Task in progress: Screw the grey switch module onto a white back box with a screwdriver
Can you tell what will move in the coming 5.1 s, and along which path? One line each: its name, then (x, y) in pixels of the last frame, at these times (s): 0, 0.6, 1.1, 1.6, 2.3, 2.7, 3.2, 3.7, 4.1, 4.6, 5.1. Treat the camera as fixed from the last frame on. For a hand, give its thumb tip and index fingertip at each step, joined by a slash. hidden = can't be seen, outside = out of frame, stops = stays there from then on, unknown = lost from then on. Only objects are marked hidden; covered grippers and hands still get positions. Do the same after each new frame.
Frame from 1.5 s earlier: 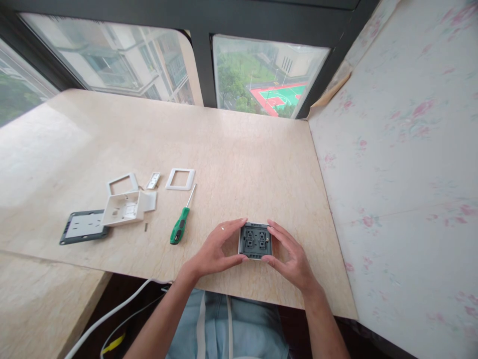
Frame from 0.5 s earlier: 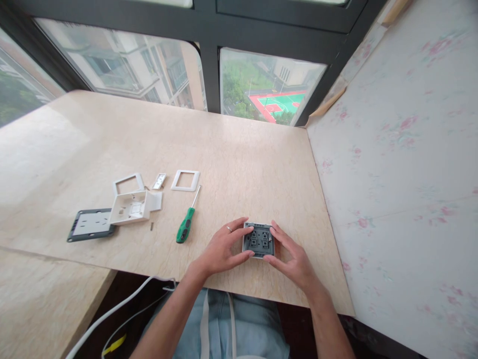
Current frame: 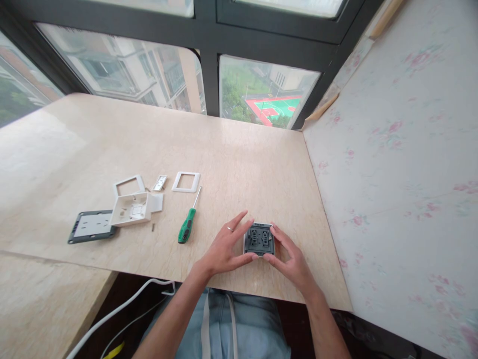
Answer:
left hand: (255, 256)/(254, 221) (257, 256)/(261, 236) (256, 255)/(262, 236) (256, 256)/(263, 235) (253, 256)/(249, 216) (256, 264)/(255, 227) (253, 261)/(255, 230) (252, 264)/(254, 229) (251, 264)/(250, 223) (166, 224)/(166, 220) (151, 231)/(153, 234)
right hand: (266, 254)/(270, 228) (269, 256)/(269, 238) (272, 253)/(269, 240) (275, 251)/(270, 239) (278, 248)/(278, 229) (266, 257)/(271, 229) (265, 257)/(273, 229) (268, 258)/(272, 231) (266, 261)/(275, 230) (267, 259)/(275, 230) (266, 256)/(275, 228)

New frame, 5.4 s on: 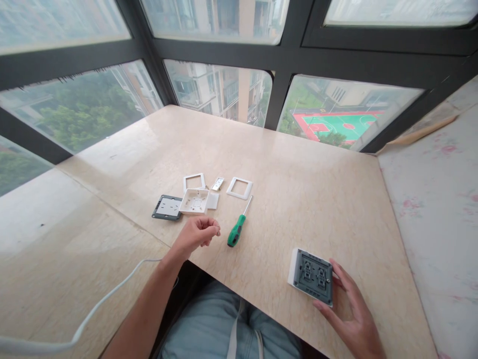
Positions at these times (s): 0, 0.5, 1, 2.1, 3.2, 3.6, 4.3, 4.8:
small metal screw: (219, 230) (284, 250) hidden hidden hidden hidden hidden hidden
left hand: (220, 228)/(217, 232) (284, 247)/(284, 246) (300, 260)/(313, 266) (301, 270)/(311, 271) (295, 274)/(304, 258) (311, 294)/(316, 257) (314, 296)/(309, 256) (308, 289)/(305, 260)

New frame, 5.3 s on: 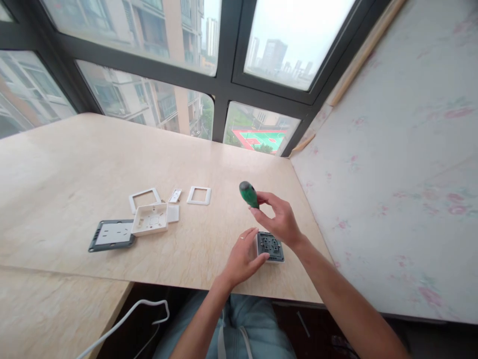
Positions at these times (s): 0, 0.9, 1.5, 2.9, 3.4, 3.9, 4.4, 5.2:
green-handled screwdriver: (252, 199) (314, 238) (311, 240) (306, 217) (306, 219) (307, 221) (305, 225) (312, 231)
left hand: (266, 253)/(261, 230) (264, 250)/(258, 230) (271, 255)/(268, 230) (277, 262)/(274, 233) stops
right hand: (253, 209)/(250, 198) (318, 235)/(307, 226) (314, 235)/(307, 235) (309, 218)/(305, 208) (309, 222)/(305, 211) (307, 226)/(305, 217) (297, 229)/(308, 221) (303, 234)/(324, 216)

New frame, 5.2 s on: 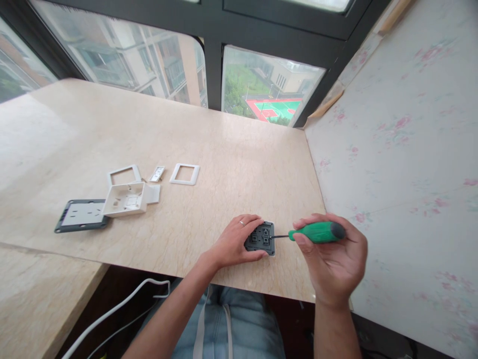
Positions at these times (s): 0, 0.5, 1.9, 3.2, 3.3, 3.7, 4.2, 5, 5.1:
right hand: (296, 236)/(330, 215) (320, 238)/(342, 206) (302, 232)/(321, 209) (320, 242)/(323, 213) (314, 241)/(323, 213) (321, 242)/(321, 215) (324, 242)/(325, 213) (307, 234)/(325, 216) (314, 236)/(326, 213)

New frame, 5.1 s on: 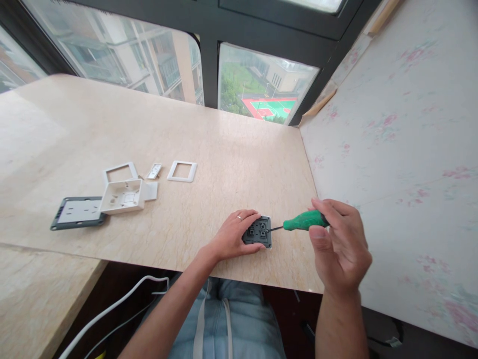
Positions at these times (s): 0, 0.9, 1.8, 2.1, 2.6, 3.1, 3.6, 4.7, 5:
green-handled screwdriver: (300, 222) (298, 223) (297, 220) (299, 221) (297, 221) (298, 220) (320, 227) (307, 226) (296, 219)
left hand: (263, 249)/(263, 217) (262, 248)/(263, 217) (263, 248)/(263, 217) (263, 247)/(263, 217) (263, 247)/(264, 217) (263, 248)/(264, 217) (263, 250)/(262, 214) (251, 247)/(249, 210) (245, 230)/(243, 206)
right hand: (308, 226)/(318, 202) (301, 225)/(315, 205) (309, 229)/(313, 199) (298, 223)/(309, 204) (303, 229)/(312, 197) (296, 224)/(313, 201) (329, 226)/(363, 203) (317, 223)/(346, 200) (297, 219)/(324, 194)

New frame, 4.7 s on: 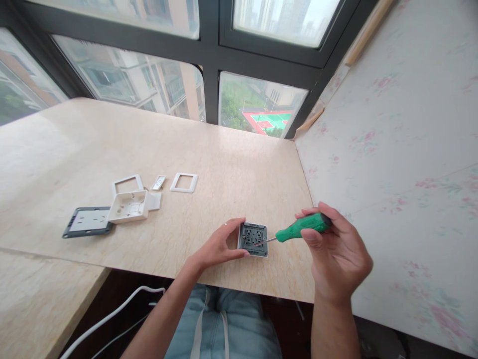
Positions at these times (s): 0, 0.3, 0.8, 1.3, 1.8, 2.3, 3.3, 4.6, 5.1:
green-handled screwdriver: (293, 231) (283, 226) (248, 213) (235, 210) (234, 210) (236, 212) (245, 213) (256, 213) (256, 213)
left hand: (248, 255)/(247, 219) (242, 238)/(240, 214) (251, 222)/(242, 207) (243, 216)/(233, 206) (242, 216)/(231, 206) (245, 218)/(233, 208) (248, 222)/(253, 197) (250, 203)/(260, 206) (248, 198)/(262, 211)
right hand: (301, 229)/(323, 208) (285, 225)/(305, 203) (246, 230)/(257, 188) (247, 257)/(249, 225) (247, 252)/(245, 232) stops

